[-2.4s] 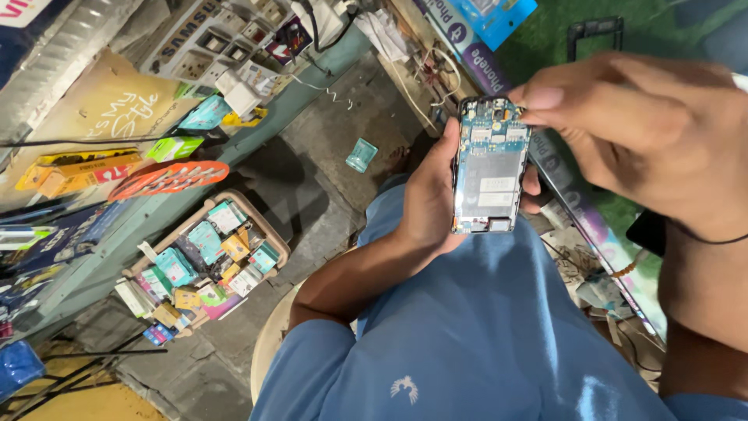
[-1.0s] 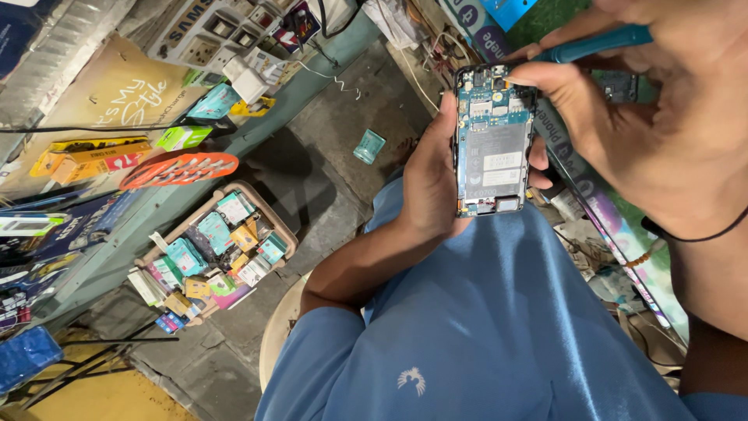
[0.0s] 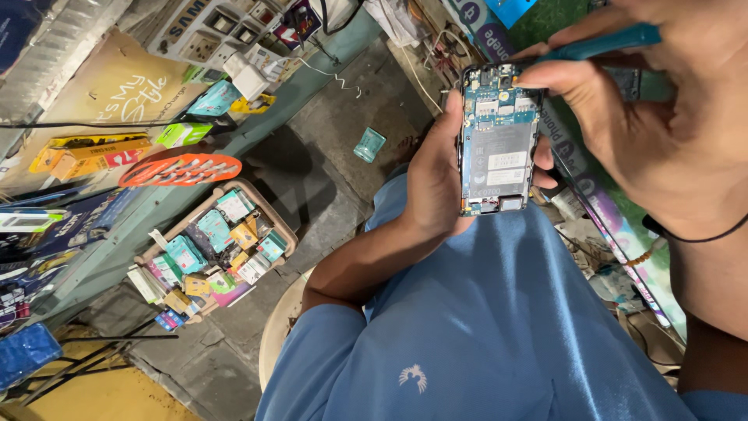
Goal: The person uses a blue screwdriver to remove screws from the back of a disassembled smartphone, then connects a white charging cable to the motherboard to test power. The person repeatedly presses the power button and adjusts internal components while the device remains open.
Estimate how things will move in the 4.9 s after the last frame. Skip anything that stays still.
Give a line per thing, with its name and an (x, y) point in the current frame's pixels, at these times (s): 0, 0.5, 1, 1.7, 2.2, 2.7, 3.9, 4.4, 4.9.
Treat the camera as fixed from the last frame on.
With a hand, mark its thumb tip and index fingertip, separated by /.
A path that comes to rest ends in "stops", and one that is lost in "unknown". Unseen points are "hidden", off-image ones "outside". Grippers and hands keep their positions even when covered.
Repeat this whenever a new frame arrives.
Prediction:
opened smartphone with exposed motherboard: (499, 139) (495, 141) (497, 140) (497, 136) (499, 134) (502, 145) (507, 151) (508, 142) (514, 135)
blue screwdriver: (584, 48) (588, 43) (582, 48) (592, 39) (632, 51) (671, 63) (619, 168) (574, 198) (658, 166)
left hand: (444, 97)/(527, 125) (442, 95)/(522, 116) (444, 97)/(524, 116) (442, 95)/(524, 107) (440, 89)/(530, 55) (445, 98)/(541, 63) (449, 111)/(555, 72) (450, 102)/(557, 60) (453, 90)/(555, 49)
right hand: (550, 70)/(605, 6) (580, 70)/(627, 11) (576, 65)/(593, 39) (566, 73)/(602, 40) (651, 50)/outside (683, 53)/(667, 49) (596, 161)/(643, 129) (597, 157)/(601, 139) (719, 140)/(661, 159)

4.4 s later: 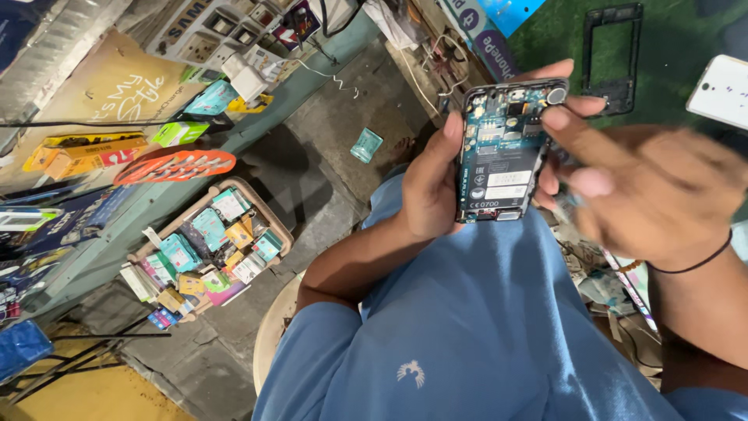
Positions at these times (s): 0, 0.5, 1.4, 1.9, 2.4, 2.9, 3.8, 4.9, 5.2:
opened smartphone with exposed motherboard: (506, 152) (512, 146) (509, 120) (511, 111) (499, 101) (490, 102) (466, 102) (468, 100) (479, 100)
blue screwdriver: (570, 208) (652, 179) (624, 232) (573, 245) (605, 222) (592, 212) (558, 236) (656, 146) (610, 227)
left hand: (450, 113)/(556, 72) (453, 101)/(554, 61) (446, 71)/(542, 33) (443, 81)/(535, 25) (415, 97)/(514, 16) (403, 149)/(469, 0) (399, 164)/(444, 21) (393, 101)/(472, 52) (406, 84)/(495, 49)
right hand: (593, 168)/(597, 152) (711, 155)/(654, 170) (579, 211)/(605, 191) (500, 215)/(520, 199) (546, 210)/(558, 202) (507, 196)/(529, 183) (505, 183)/(514, 166) (561, 157)/(573, 156) (572, 205)/(602, 202)

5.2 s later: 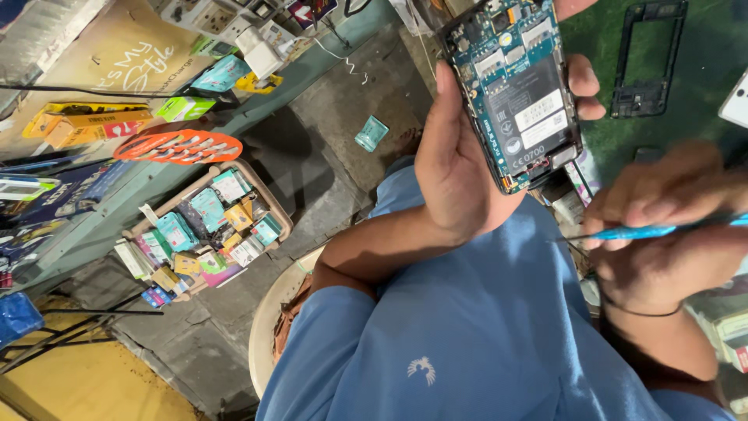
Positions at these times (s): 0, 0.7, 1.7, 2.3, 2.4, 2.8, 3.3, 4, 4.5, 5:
opened smartphone with exposed motherboard: (514, 91) (510, 83) (495, 83) (501, 78) (501, 77) (507, 75) (523, 74) (546, 83) (555, 88) (580, 97)
blue screwdriver: (643, 233) (561, 248) (556, 243) (547, 232) (550, 231) (548, 232) (536, 221) (536, 232) (544, 237) (519, 232)
left hand: (437, 70)/(538, 38) (438, 75)/(530, 62) (417, 73)/(519, 69) (417, 70)/(523, 68) (418, 68)/(524, 67) (422, 64)/(528, 66) (438, 50)/(550, 45) (462, 34)/(598, 8) (469, 39)/(620, 12) (505, 33)/outside
right hand: (605, 208)/(635, 207) (536, 237)/(571, 224) (530, 239)/(568, 224) (520, 222)/(541, 220) (526, 221)/(545, 215) (523, 215)/(538, 218) (525, 213)/(520, 213) (526, 222)/(527, 227) (530, 227)/(531, 231) (519, 233)/(504, 239)

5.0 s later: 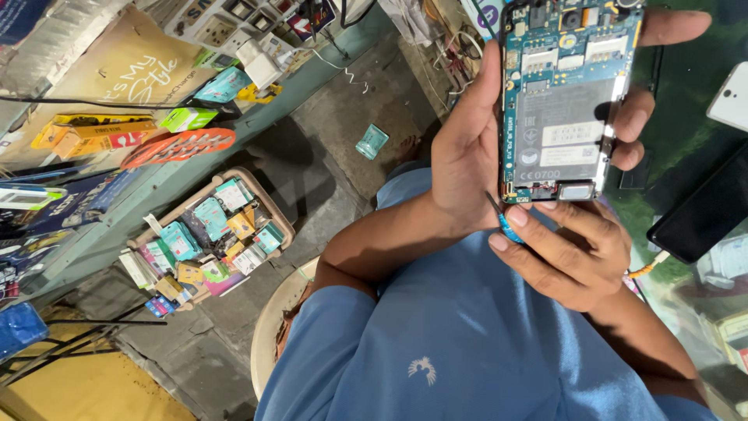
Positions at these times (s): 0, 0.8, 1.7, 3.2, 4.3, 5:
opened smartphone with exposed motherboard: (563, 98) (551, 98) (562, 99) (551, 96) (510, 63) (503, 60)
blue screwdriver: (513, 232) (535, 248) (527, 244) (524, 242) (514, 220) (504, 217)
left hand: (490, 39)/(639, 4) (456, 53)/(617, 18) (474, 55)/(638, 16) (467, 49)/outside (436, 30)/(547, 35) (429, 23)/(534, 27)
right hand: (513, 233)/(498, 239) (526, 241)/(524, 246) (511, 243)/(515, 247) (516, 240)/(513, 243) (513, 202)/(500, 208) (504, 204)/(492, 211)

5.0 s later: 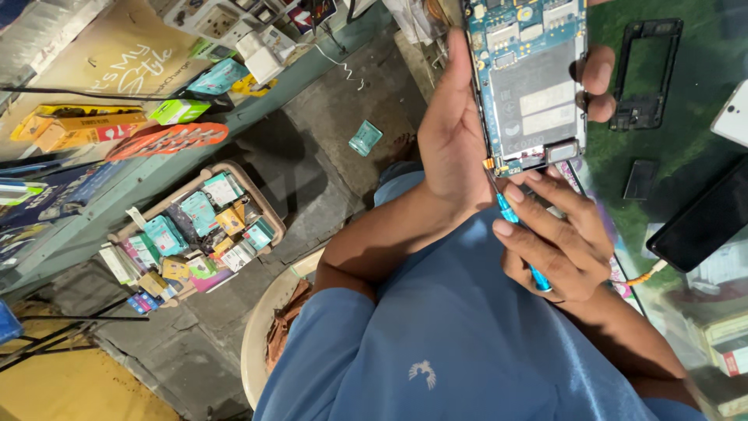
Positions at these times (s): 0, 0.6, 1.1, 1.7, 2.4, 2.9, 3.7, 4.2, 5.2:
opened smartphone with exposed motherboard: (529, 70) (536, 69) (546, 69) (614, 67) (617, 63) (613, 69) (639, 74) (638, 74) (655, 70)
blue screwdriver: (515, 227) (524, 230) (579, 195) (672, 136) (670, 138) (671, 141) (677, 160) (676, 159) (690, 156)
left hand: (452, 28)/(566, 39) (454, 28)/(586, 34) (464, 29)/outside (523, 105)/(540, 102) (527, 160)/(529, 150) (524, 160)/(530, 147) (522, 160)/(530, 151) (533, 155)/(523, 154) (527, 153)/(534, 161)
right hand: (515, 213)/(506, 221) (520, 212)/(511, 218) (689, 241)/(665, 221) (610, 151)/(603, 128) (603, 145)/(602, 125) (600, 151)/(601, 129) (603, 160)/(613, 150) (601, 157)/(611, 149) (612, 150)/(613, 149)

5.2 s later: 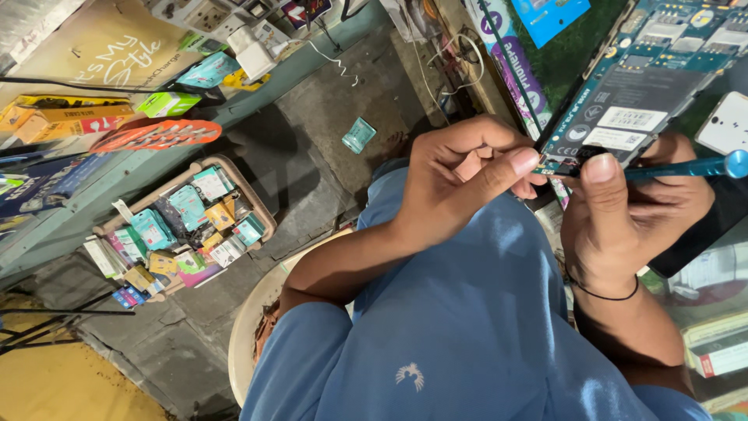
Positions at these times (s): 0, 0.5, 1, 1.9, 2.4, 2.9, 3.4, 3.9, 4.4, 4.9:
opened smartphone with exposed motherboard: (646, 82) (641, 71) (632, 69) (621, 54) (603, 53) (586, 57) (546, 52) (453, 72) (443, 56) (450, 65)
blue screwdriver: (678, 168) (672, 162) (663, 162) (651, 141) (637, 136) (624, 132) (596, 120) (513, 112) (629, 102) (649, 216)
left hand: (519, 160)/(526, 168) (522, 147)/(525, 139) (533, 155)/(525, 126) (521, 132)/(521, 114) (515, 124)/(515, 109) (507, 127)/(503, 115) (484, 130)/(479, 122) (379, 28)/outside outside (360, 16)/outside
right hand: (602, 160)/(604, 158) (593, 148)/(605, 151) (588, 139)/(597, 149) (586, 129)/(596, 124) (573, 120)/(579, 129) (561, 123)/(568, 129) (536, 123)/(537, 121) (468, 127)/(466, 125) (581, 105)/(585, 79) (593, 219)/(618, 193)

